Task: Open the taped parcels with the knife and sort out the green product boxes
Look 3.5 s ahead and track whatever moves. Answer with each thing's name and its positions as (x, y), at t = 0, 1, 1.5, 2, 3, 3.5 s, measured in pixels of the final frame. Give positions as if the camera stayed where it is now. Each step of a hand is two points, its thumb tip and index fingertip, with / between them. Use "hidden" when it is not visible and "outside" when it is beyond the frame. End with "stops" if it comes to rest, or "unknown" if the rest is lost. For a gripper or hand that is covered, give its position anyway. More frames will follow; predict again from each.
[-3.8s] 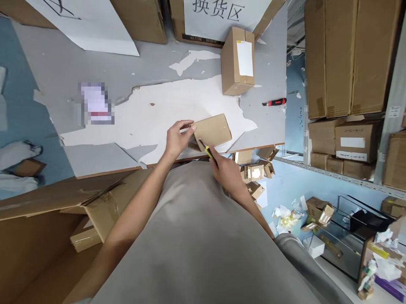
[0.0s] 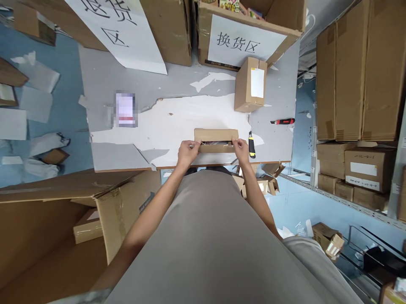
folded white paper slip: hidden (220, 138) (220, 138) (220, 138) (215, 137) (165, 141)
right hand: (232, 138)/(232, 144) (229, 140)/(233, 127) (234, 140)/(234, 129) (239, 138)/(240, 132) (241, 137)/(239, 130) (168, 139)/(164, 133)

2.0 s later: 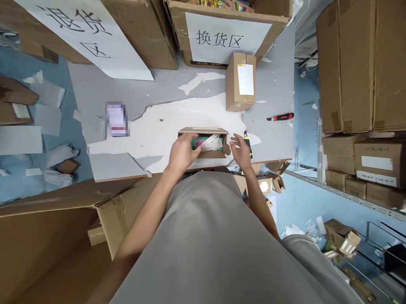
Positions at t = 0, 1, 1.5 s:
folded white paper slip: (211, 143) (203, 142) (152, 150)
left hand: (200, 146)/(196, 137) (201, 147)/(201, 146) (158, 147)/(155, 149)
right hand: (230, 141)/(231, 134) (229, 141)/(228, 133) (154, 148)/(150, 142)

